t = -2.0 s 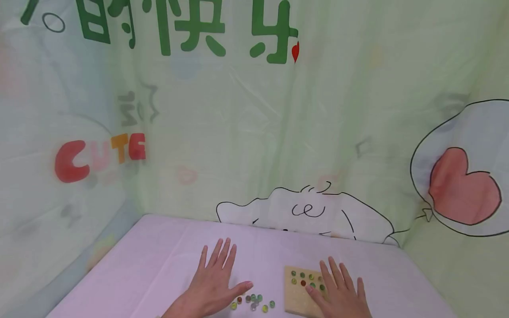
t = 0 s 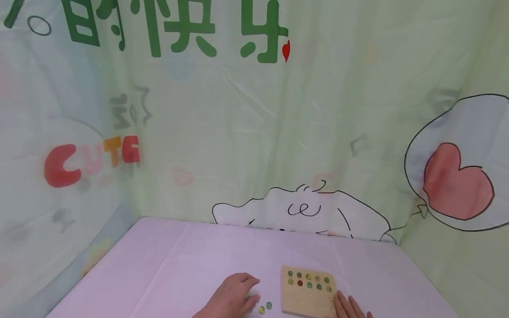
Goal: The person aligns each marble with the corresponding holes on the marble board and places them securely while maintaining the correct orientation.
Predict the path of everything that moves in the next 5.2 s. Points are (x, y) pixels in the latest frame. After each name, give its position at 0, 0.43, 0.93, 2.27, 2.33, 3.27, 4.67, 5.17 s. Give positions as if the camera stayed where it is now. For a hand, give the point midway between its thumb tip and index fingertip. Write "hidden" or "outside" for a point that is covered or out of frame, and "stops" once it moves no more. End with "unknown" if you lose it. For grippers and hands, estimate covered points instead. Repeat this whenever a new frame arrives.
green glass marble: (269, 305) (269, 305) (268, 303) (275, 298) (278, 297) (304, 296) (331, 297) (333, 298)
left hand: (271, 289) (282, 296) (286, 304) (291, 300) (293, 300) (319, 297) (345, 298) (346, 299)

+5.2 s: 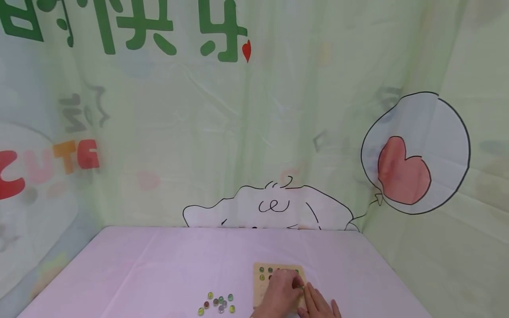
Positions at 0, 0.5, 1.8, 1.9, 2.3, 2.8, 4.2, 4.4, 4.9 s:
blue-green glass marble: (231, 297) (231, 297) (231, 297) hidden hidden hidden (231, 295) (232, 294) (239, 287)
left hand: (313, 288) (312, 287) (291, 281) (289, 280) (276, 275) (260, 275) (248, 294) (249, 294) (254, 288)

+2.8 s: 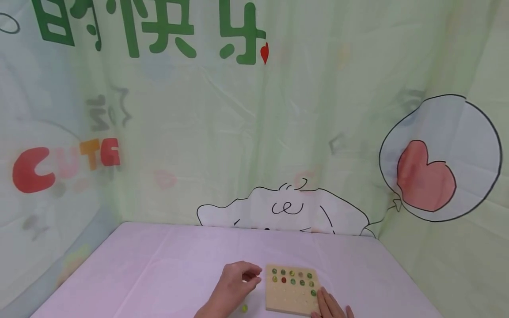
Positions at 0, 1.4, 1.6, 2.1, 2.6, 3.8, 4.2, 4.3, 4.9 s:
blue-green glass marble: hidden (244, 294) (245, 293) (252, 287) (260, 284) (284, 282) (291, 283) (294, 283) (302, 287)
left hand: (274, 276) (262, 295) (262, 295) (267, 289) (274, 283) (298, 281) (306, 282) (309, 283) (317, 287)

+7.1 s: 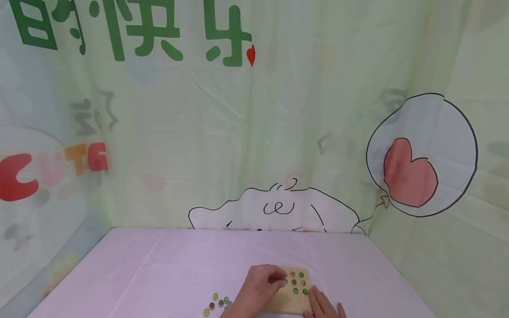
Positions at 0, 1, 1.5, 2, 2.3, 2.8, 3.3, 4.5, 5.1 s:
yellow-green glass marble: (236, 310) (236, 310) (236, 310) (236, 310) (238, 310) (240, 309) (242, 308) (256, 291) (269, 288)
left hand: (298, 281) (268, 282) (258, 289) (254, 298) (255, 304) (254, 306) (256, 308) (271, 291) (284, 287)

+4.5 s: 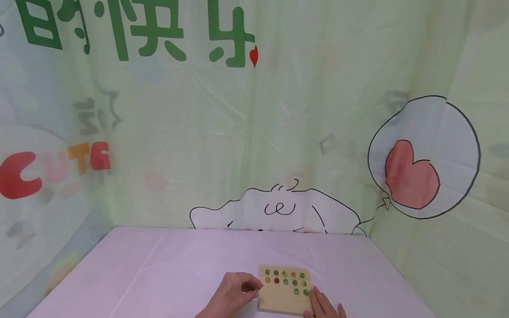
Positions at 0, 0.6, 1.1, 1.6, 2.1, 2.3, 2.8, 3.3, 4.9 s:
yellow-green glass marble: (258, 291) (270, 288) (278, 284) (287, 286) stops
left hand: (272, 292) (285, 287) (292, 284) (300, 285) (299, 287) (300, 287) (299, 285) (294, 279) (252, 288)

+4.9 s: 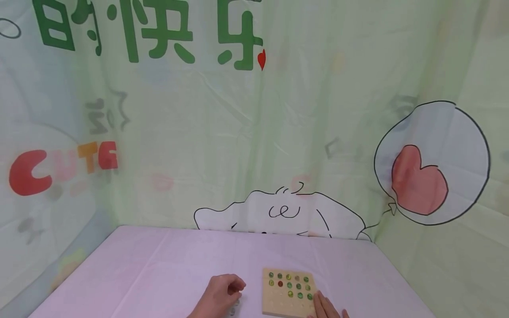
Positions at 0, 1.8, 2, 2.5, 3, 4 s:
gray-green glass marble: hidden (254, 288) (261, 288) (270, 287) (279, 288) (281, 291)
left hand: (255, 290) (269, 288) (274, 288) (284, 286) (295, 287) (296, 288)

